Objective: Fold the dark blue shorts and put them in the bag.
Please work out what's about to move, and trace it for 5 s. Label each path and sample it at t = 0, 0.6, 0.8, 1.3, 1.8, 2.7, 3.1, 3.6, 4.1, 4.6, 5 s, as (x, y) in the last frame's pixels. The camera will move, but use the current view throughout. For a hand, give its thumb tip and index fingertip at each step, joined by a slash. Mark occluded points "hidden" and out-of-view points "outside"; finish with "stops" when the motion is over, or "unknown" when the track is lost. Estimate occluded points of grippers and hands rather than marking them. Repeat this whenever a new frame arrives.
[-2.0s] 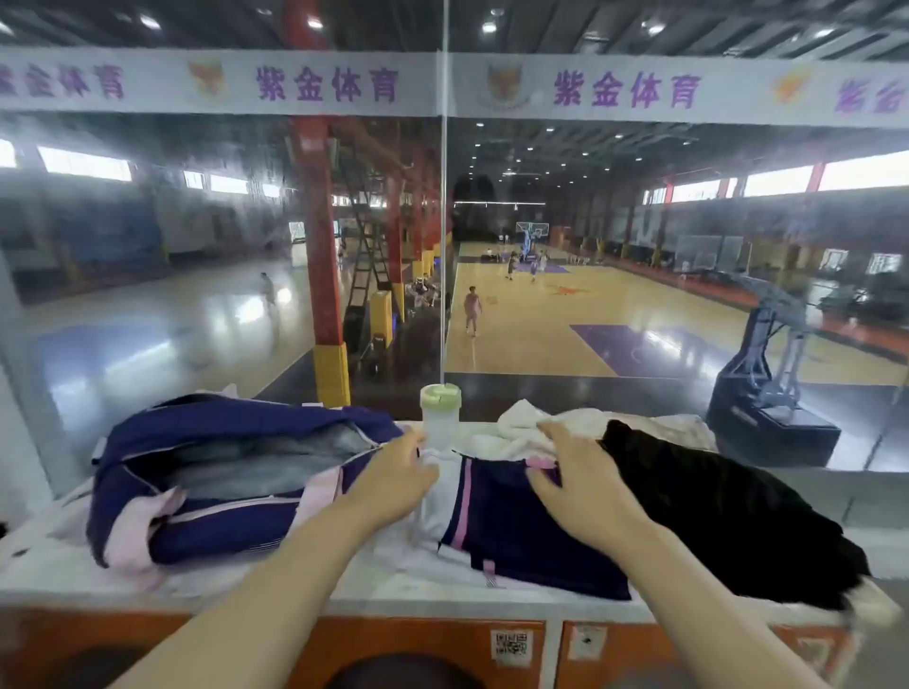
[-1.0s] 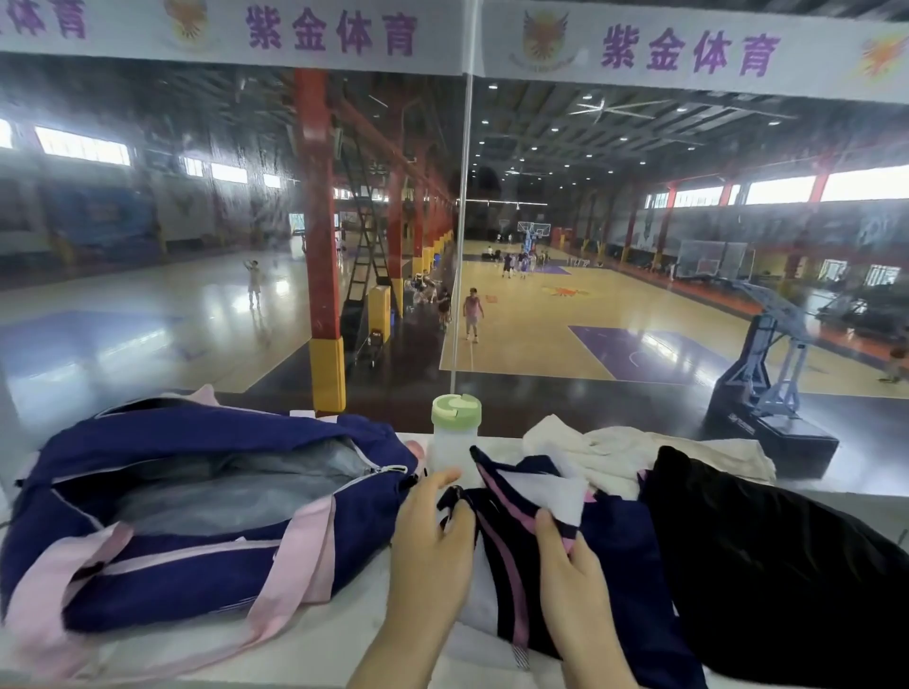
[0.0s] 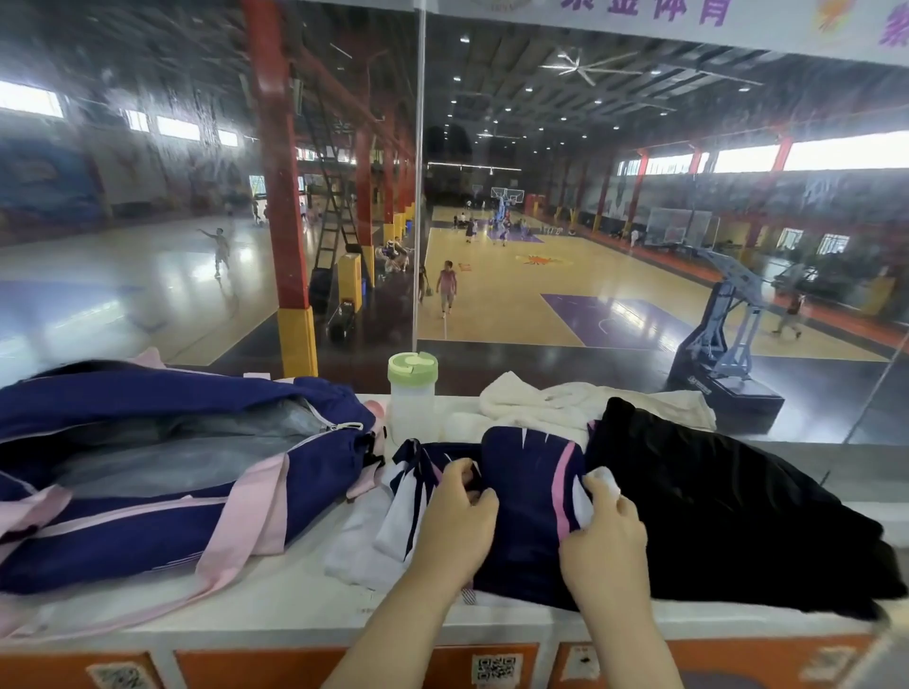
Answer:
dark blue shorts with pink stripe: (533, 511) (551, 487) (539, 484) (373, 440) (337, 444) (236, 453) (265, 440) (273, 446) (282, 424) (278, 427) (288, 426)
blue duffel bag with pink straps: (178, 476) (178, 476) (178, 476) (178, 476) (178, 476) (168, 471) (169, 471) (169, 472) (158, 470) (181, 480) (185, 478)
left hand: (491, 485)/(481, 448) (549, 490)/(538, 448) (512, 476)/(513, 432) (351, 425)/(353, 398) (226, 461)/(224, 428) (156, 432)/(170, 433) (257, 429)/(268, 391) (289, 439)/(286, 410) (300, 462)/(295, 411) (312, 453)/(305, 413) unknown
right hand: (588, 535)/(588, 477) (574, 530)/(585, 477) (577, 535)/(608, 481) (370, 408)/(387, 428) (346, 425)/(353, 421) (263, 423)/(263, 426) (264, 431)/(290, 404) (305, 456)/(310, 460) (263, 457)/(279, 474) (319, 434)/(309, 378) unknown

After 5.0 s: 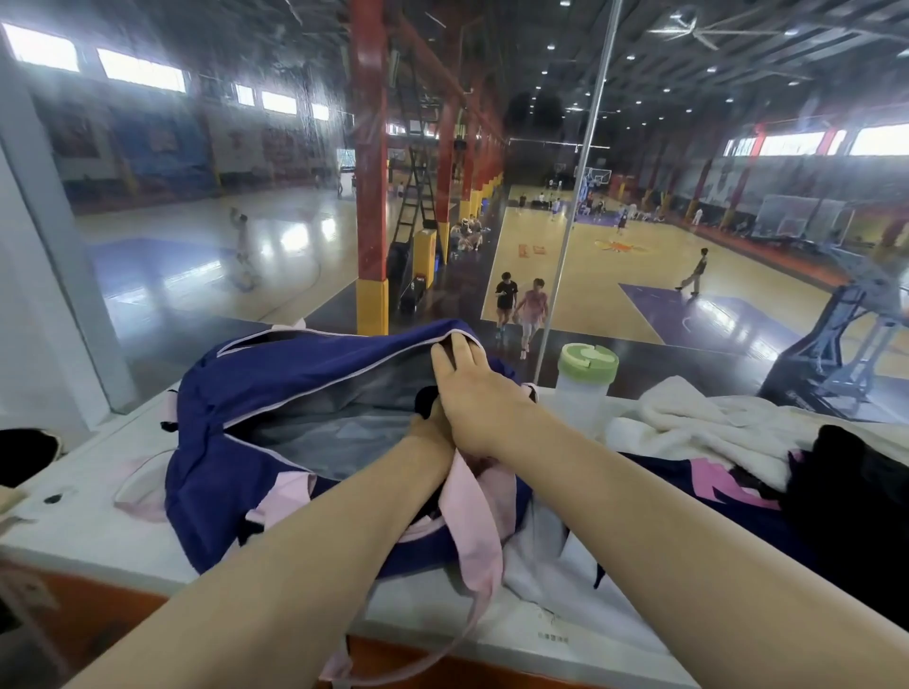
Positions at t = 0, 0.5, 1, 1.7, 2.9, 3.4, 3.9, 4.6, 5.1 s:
dark blue shorts with pink stripe: (434, 410) (449, 411) (448, 429) stops
navy, white and pink jersey: (717, 511) (717, 511) (717, 511) (688, 547) (709, 544) (658, 492) (703, 542) (710, 563) (736, 560)

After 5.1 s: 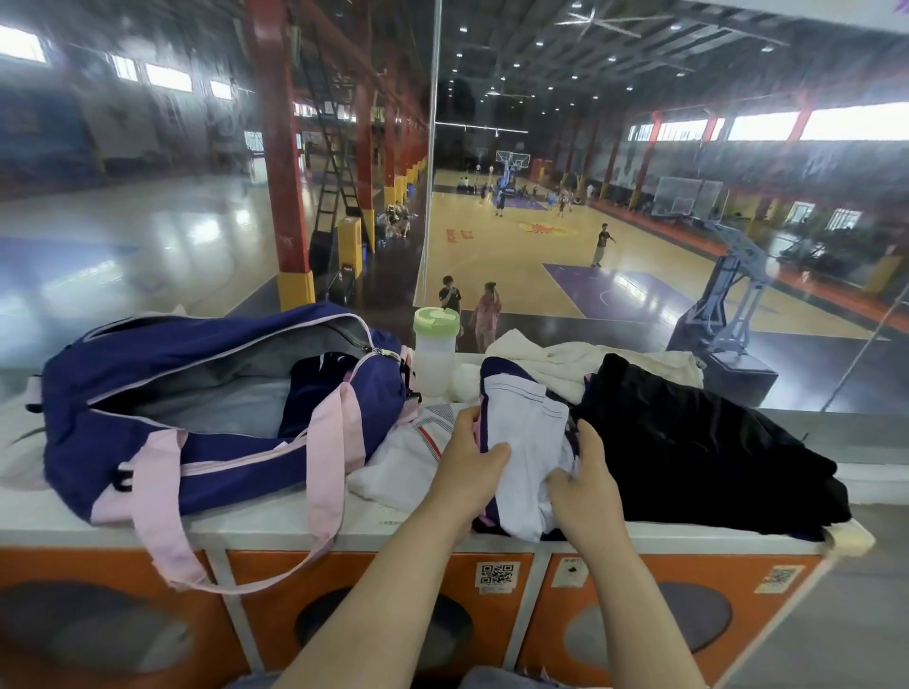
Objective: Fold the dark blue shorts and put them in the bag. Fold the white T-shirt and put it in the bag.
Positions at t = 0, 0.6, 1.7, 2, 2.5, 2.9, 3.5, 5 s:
navy, white and pink jersey: (524, 449) (362, 417) (240, 405) stops
white T-shirt: (409, 462) (409, 462) (409, 462) (409, 462) (409, 462) (409, 462) (409, 462) (494, 460)
left hand: (507, 442)/(494, 403) (340, 411)/(328, 373) (176, 477)/(176, 471) (176, 439)/(190, 431) (237, 439)/(241, 405) (231, 425)/(234, 397) (400, 445)/(396, 403) (440, 456)/(419, 422)
right hand: (561, 473)/(575, 416) (356, 376)/(358, 388) (230, 382)/(264, 375) (252, 388)/(271, 353) (236, 407)/(263, 394) (239, 399)/(268, 363) (446, 422)/(456, 396) (452, 483)/(455, 454)

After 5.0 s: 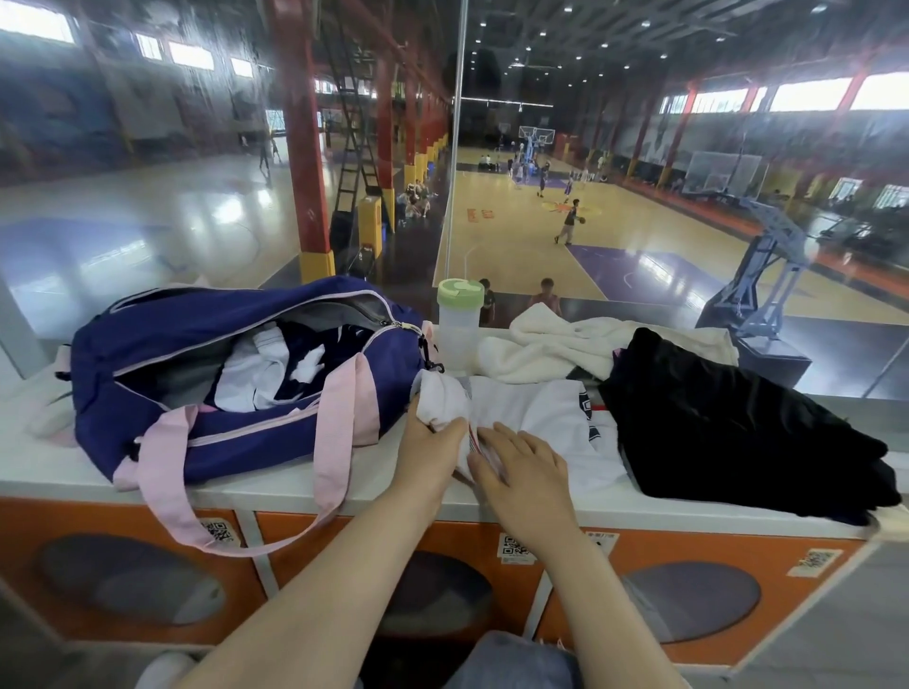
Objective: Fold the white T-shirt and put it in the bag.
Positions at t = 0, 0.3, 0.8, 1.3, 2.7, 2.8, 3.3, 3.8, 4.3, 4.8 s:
white T-shirt: (518, 429) (484, 421) (528, 414) (521, 428) (447, 382) (416, 373) (285, 370) (249, 379) (194, 346) (182, 364)
left hand: (463, 425)/(442, 391) (417, 409)/(416, 383) (539, 438)/(561, 402) (537, 473)/(578, 453) (404, 386)/(380, 342) (365, 377)/(347, 334) (196, 364)/(185, 324) (176, 425)/(181, 412) (142, 421)/(150, 407) (140, 419)/(146, 401)
right hand: (475, 451)/(478, 424) (530, 447)/(538, 415) (576, 411)/(552, 406) (556, 431)/(564, 416) (456, 352)/(470, 343) (423, 340)/(439, 329) (286, 334)/(289, 304) (260, 342)/(247, 338) (217, 312)/(214, 302) (184, 331)/(186, 315)

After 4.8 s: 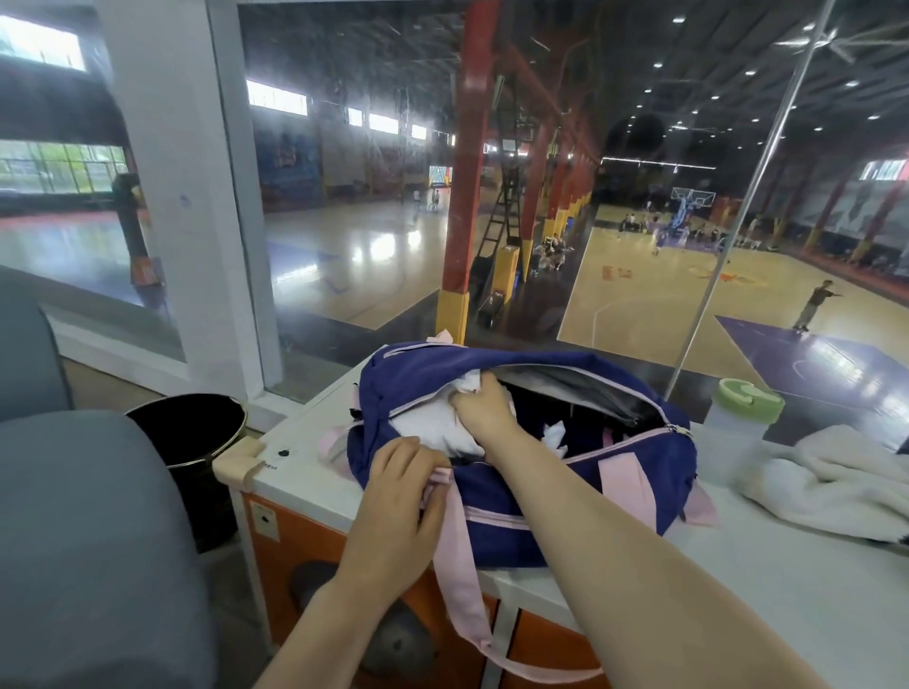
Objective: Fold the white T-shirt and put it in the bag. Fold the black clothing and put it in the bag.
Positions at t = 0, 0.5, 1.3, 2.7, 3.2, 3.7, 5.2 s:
white T-shirt: (440, 419) (439, 435) (441, 428) (469, 435) stops
left hand: (439, 484)/(451, 468) (439, 486)/(446, 465) (440, 484)/(450, 465) (812, 587)/(815, 522) outside outside outside
right hand: (460, 392)/(458, 375) (448, 416)/(472, 403) (432, 441)/(429, 433) (878, 585)/(851, 542) outside outside outside

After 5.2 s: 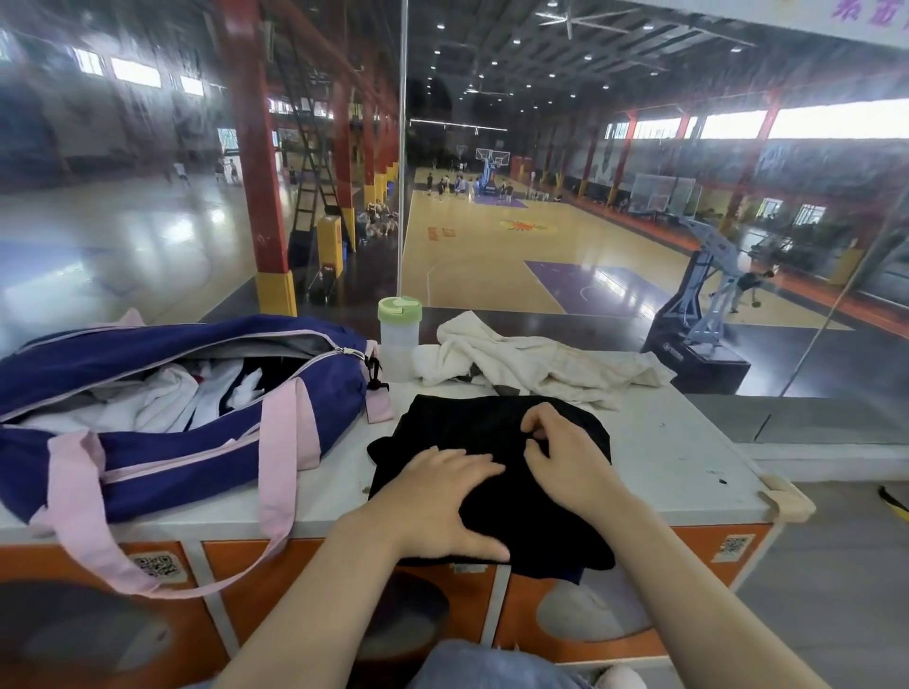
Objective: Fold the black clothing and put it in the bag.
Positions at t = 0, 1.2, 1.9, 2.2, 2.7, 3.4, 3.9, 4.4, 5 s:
black clothing: (497, 476) (484, 469) (467, 435) (474, 417) (434, 405) (441, 412) (450, 410) (437, 359) (309, 416)
left hand: (508, 548)/(506, 457) (520, 503)/(503, 434) (500, 487)/(482, 427) (457, 444)/(469, 429) (382, 398)/(400, 396) (449, 465)/(434, 405) (410, 440)/(422, 412) (398, 373)/(402, 368) (325, 374)/(338, 351)
right hand: (531, 440)/(523, 430) (546, 416)/(563, 435) (562, 413)/(525, 395) (541, 387)/(542, 388) (484, 349)/(484, 357) (494, 395)/(490, 382) (492, 442)/(471, 406) (486, 311)/(477, 306) (311, 280)/(286, 270)

